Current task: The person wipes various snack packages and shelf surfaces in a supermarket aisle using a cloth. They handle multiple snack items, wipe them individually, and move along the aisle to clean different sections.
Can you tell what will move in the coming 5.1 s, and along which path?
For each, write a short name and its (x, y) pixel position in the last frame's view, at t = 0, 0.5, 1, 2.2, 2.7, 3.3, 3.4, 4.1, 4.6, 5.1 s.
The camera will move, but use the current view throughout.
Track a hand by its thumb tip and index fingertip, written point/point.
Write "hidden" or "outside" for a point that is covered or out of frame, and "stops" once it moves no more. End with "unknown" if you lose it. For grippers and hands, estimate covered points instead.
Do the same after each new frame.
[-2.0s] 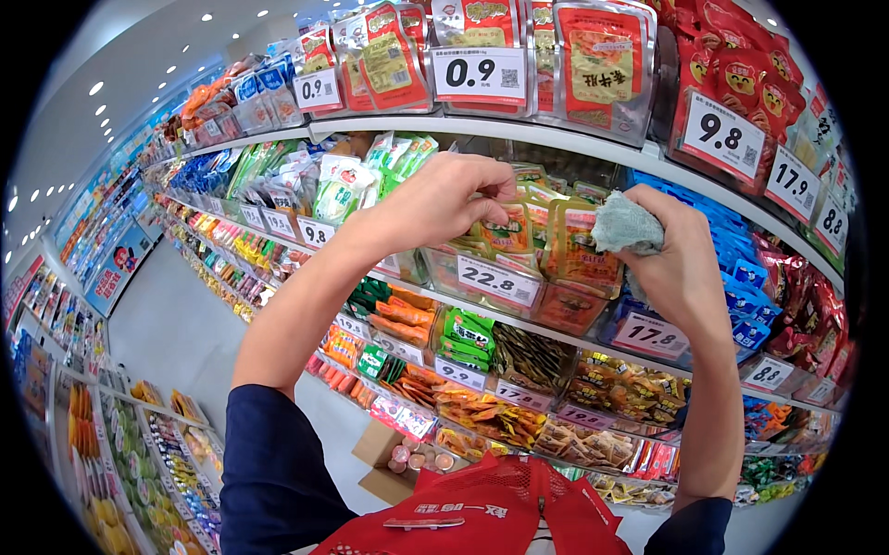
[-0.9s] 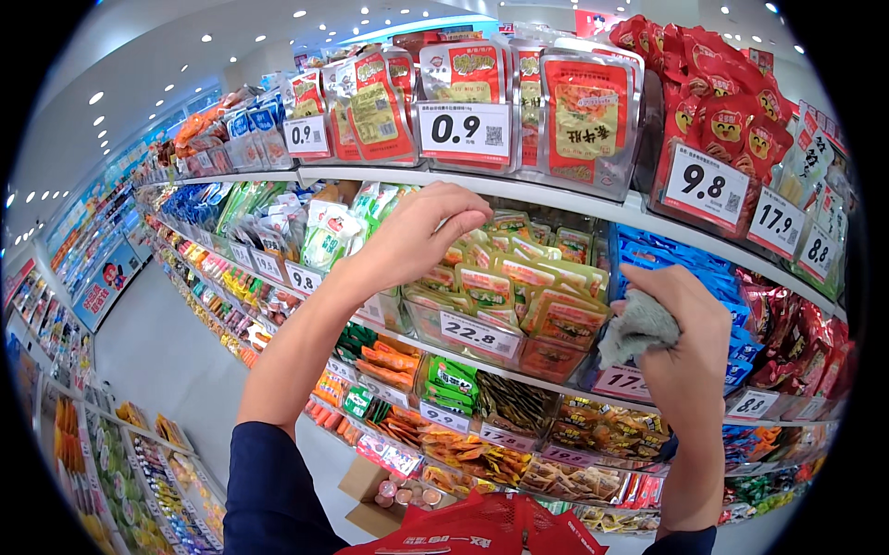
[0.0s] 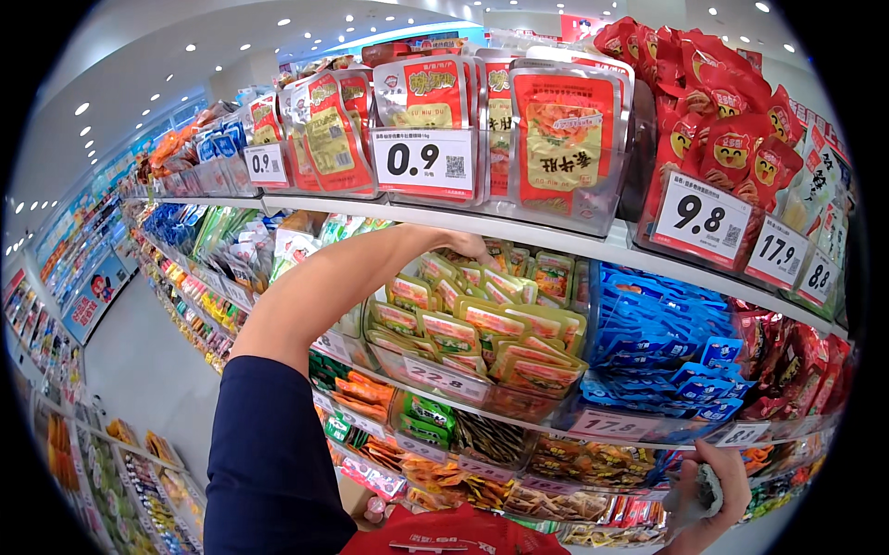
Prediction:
gray-green cleaning cloth: (696, 495) (691, 497) (681, 500) (559, 350) (538, 524) (510, 529) (541, 497) (591, 413) (406, 290) (397, 341)
gold-edged orange snack packet: hidden hidden hidden (460, 371) (478, 418) (457, 438) (450, 437) (474, 367) (445, 332) hidden
gold-edged orange snack packet: hidden hidden hidden (446, 297) (430, 352) (431, 385) (421, 381) (424, 445) (418, 459) (419, 456)
gold-edged orange snack packet: hidden hidden hidden (391, 340) (408, 426) (403, 435) (393, 433) (425, 487) (413, 498) (413, 495)
left hand: (500, 272)/(511, 237) (508, 282)/(524, 246) (501, 273)/(509, 253) (442, 378)/(444, 320) (428, 397)/(439, 368) (440, 453)/(436, 398) (434, 451)/(424, 397) (433, 488)/(404, 443) (421, 499)/(395, 457) (424, 495)/(401, 456)
right hand: (690, 456)/(700, 441) (687, 455)/(697, 441) (672, 468)/(687, 449) (511, 365)/(527, 336) (517, 478)/(537, 466) (489, 507)/(492, 493) (491, 495)/(503, 475) (547, 401)/(548, 385) (447, 241)/(441, 235) (429, 294)/(427, 293)

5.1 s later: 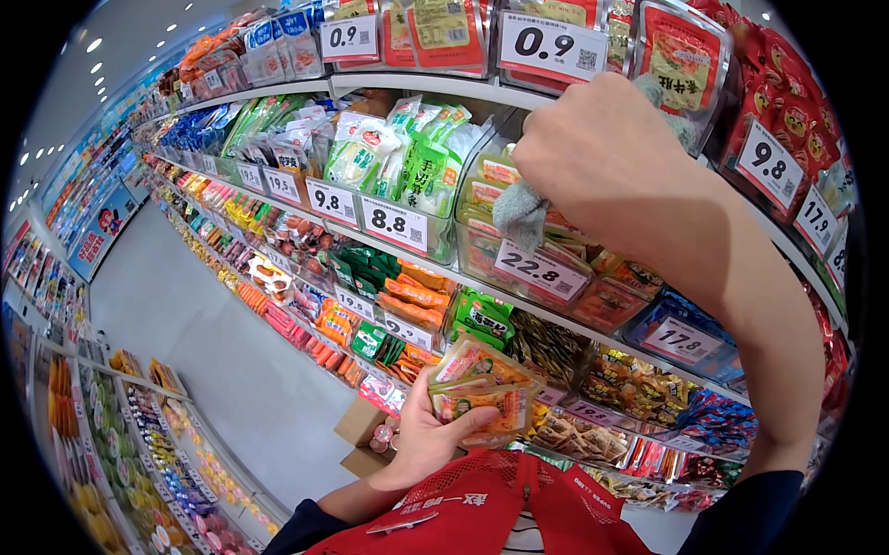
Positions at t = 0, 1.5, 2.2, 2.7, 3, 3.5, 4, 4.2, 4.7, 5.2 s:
gray-green cleaning cloth: (520, 212) (544, 191) (508, 196) (470, 152) (477, 116) (469, 169) (583, 172) (604, 186) (663, 169) (593, 236)
gold-edged orange snack packet: (489, 365) (561, 292) (530, 268) (500, 198) (510, 184) stops
gold-edged orange snack packet: (482, 409) (520, 319) (464, 299) (434, 316) (439, 305) (496, 264) (551, 251) (567, 245) (610, 172) (560, 222)
gold-edged orange snack packet: hidden hidden hidden hidden hidden (445, 291) (483, 263) (494, 256) (472, 194) (494, 228)
left hand: (495, 409)/(470, 364) (531, 342)/(519, 291) (473, 309)/(463, 258) (447, 328)/(436, 284) (447, 318)/(434, 273) (499, 248)/(454, 172) (540, 266)/(520, 203) (558, 265)/(532, 205) (496, 202)/(467, 177) (511, 233)/(497, 196)
right hand: (562, 166)/(561, 164) (594, 170)/(580, 159) (530, 199)/(532, 157) (526, 156)/(524, 140) (499, 148)/(514, 126) (471, 212)/(488, 181) (556, 216)/(543, 161) (587, 221)/(573, 174) (657, 182)/(652, 160) (602, 223)/(605, 200)

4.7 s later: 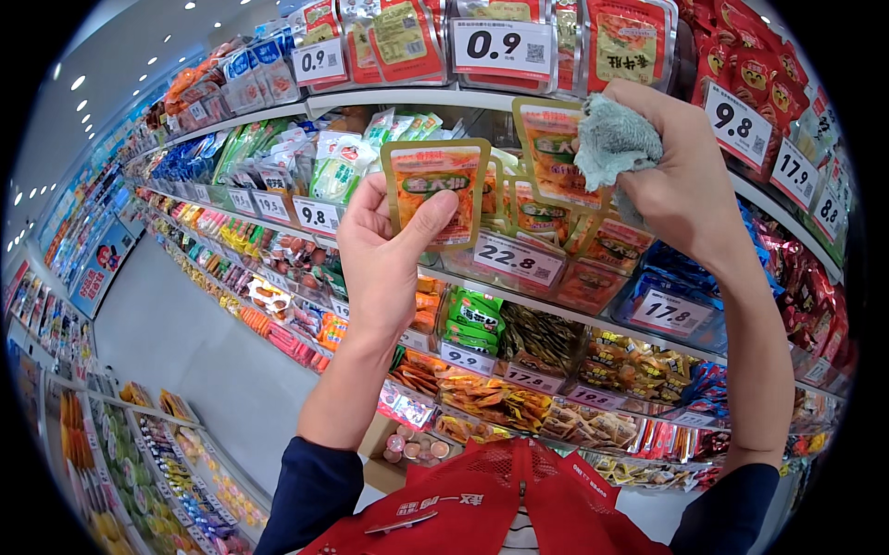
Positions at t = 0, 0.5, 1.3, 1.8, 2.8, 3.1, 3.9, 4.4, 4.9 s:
gray-green cleaning cloth: (614, 143) (557, 218) (565, 218) (559, 214) (560, 194) (552, 194) (538, 200) (547, 199) (562, 207)
gold-edged orange snack packet: (561, 154) (523, 209) (526, 187) (529, 191) (538, 183) (537, 183) (547, 218) (541, 222) (531, 203)
gold-edged orange snack packet: (435, 193) (464, 223) hidden hidden (429, 153) (474, 222) (424, 187) (470, 205) (487, 207)
left hand: (456, 197)/(430, 178) (478, 225)/(464, 193) (549, 280)/(542, 235) (551, 272)/(533, 234) (436, 154)/(432, 129) (477, 227)/(476, 205) (422, 188)/(416, 173) (462, 205)/(464, 191) (476, 194)/(476, 188)
right hand: (611, 156)/(600, 135) (567, 206)/(563, 181) (574, 212)/(544, 170) (595, 207)/(578, 186) (604, 192)/(588, 180) (595, 193)/(588, 183) (593, 193)/(581, 187) (588, 196)/(583, 190) (606, 201)/(588, 190)

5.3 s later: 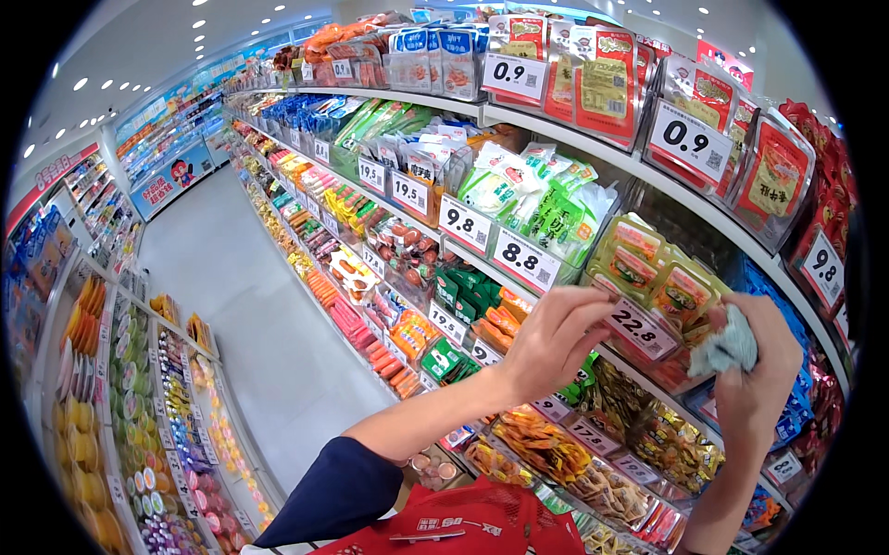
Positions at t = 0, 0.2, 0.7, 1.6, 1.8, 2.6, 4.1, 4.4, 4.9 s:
gray-green cleaning cloth: (725, 345) (655, 461) (620, 533) (355, 524) (282, 479) (309, 309) (343, 266) (336, 240) (331, 222)
long green bamboo shoot packet: hidden hidden hidden hidden hidden hidden (366, 135) (326, 179) (334, 204)
left hand: (600, 339)/(610, 311) (523, 442)/(530, 430) (465, 519)/(468, 512) (275, 522)/(278, 518) (203, 457)/(202, 452) (84, 269)/(82, 280) (374, 115)/(382, 118) (317, 180)/(331, 171) (315, 223)/(329, 210)
right hand: (722, 338)/(730, 312) (637, 436)/(653, 433) (603, 520)/(612, 520) (344, 512)/(348, 506) (277, 472)/(276, 462) (308, 309)/(310, 302) (343, 268)/(351, 256) (334, 227)/(343, 227) (322, 214)/(330, 217)

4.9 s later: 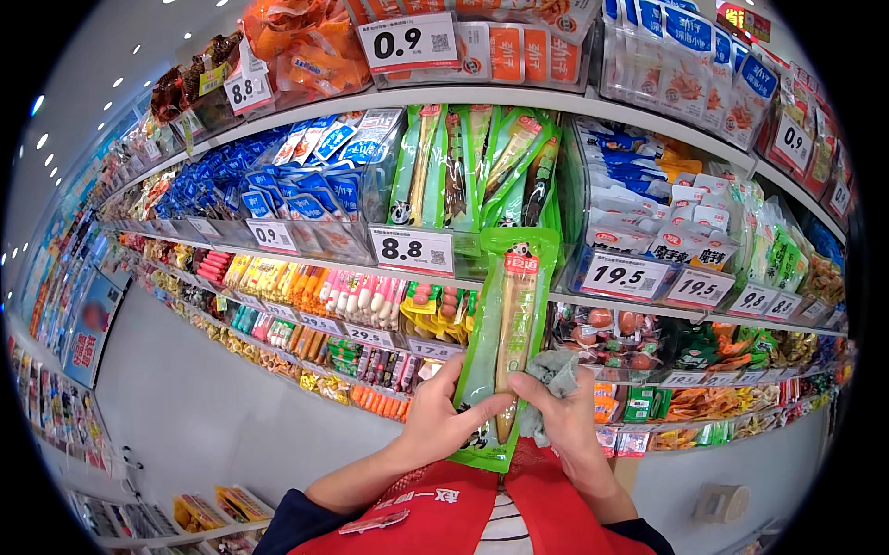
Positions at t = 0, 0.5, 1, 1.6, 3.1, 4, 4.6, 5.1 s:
gray-green cleaning cloth: (550, 384) (539, 390) (521, 393) (547, 396) (625, 393) (624, 372) (584, 245) (530, 149)
long green bamboo shoot packet: (506, 347) (489, 355) (476, 360) (490, 364) (567, 377) (560, 355) (519, 283) (480, 169)
left hand: (504, 400)/(488, 357) (488, 397)/(487, 362) (466, 393)/(473, 372) (457, 430)/(469, 365) (484, 174)/(420, 124) (519, 143)/(493, 107) (468, 160)/(457, 127) (453, 381)/(460, 352)
right hand: (511, 379)/(523, 374) (503, 379)/(514, 375) (491, 378)/(492, 371) (501, 393)/(517, 362) (576, 402)/(589, 365) (574, 382)/(591, 349) (537, 269)/(546, 238) (499, 147)/(501, 142)

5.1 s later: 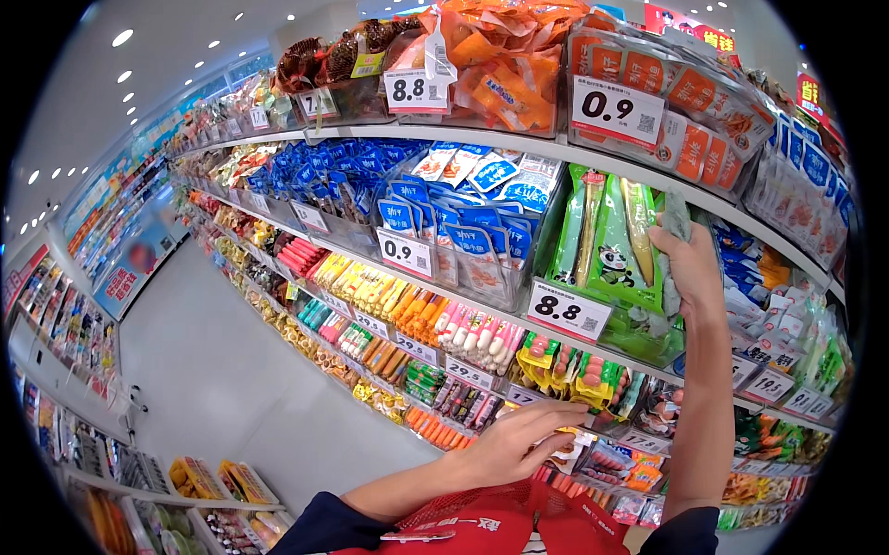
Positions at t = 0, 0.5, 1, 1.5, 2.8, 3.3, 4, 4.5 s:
gray-green cleaning cloth: (675, 236) (657, 231) (718, 340) (758, 466) (740, 475) (737, 476) (748, 458) (742, 464)
bunch of white konjac snack packets: (781, 329) (781, 329) (781, 329) (781, 329) (781, 328) (780, 342) (783, 351) (778, 342)
left hand: (568, 438)/(583, 413) (541, 447)/(552, 432) (557, 464)/(569, 452) (673, 390)/(693, 369) (781, 347)/(786, 272) (786, 345)/(780, 303) (790, 361)/(781, 330) (761, 280)/(748, 255)
right hand: (653, 228)/(650, 221) (660, 245)/(662, 228) (720, 332)/(720, 293) (757, 452)/(764, 438) (736, 476)/(749, 450) (731, 481)/(747, 452) (746, 455)/(760, 432) (739, 465)/(752, 440)

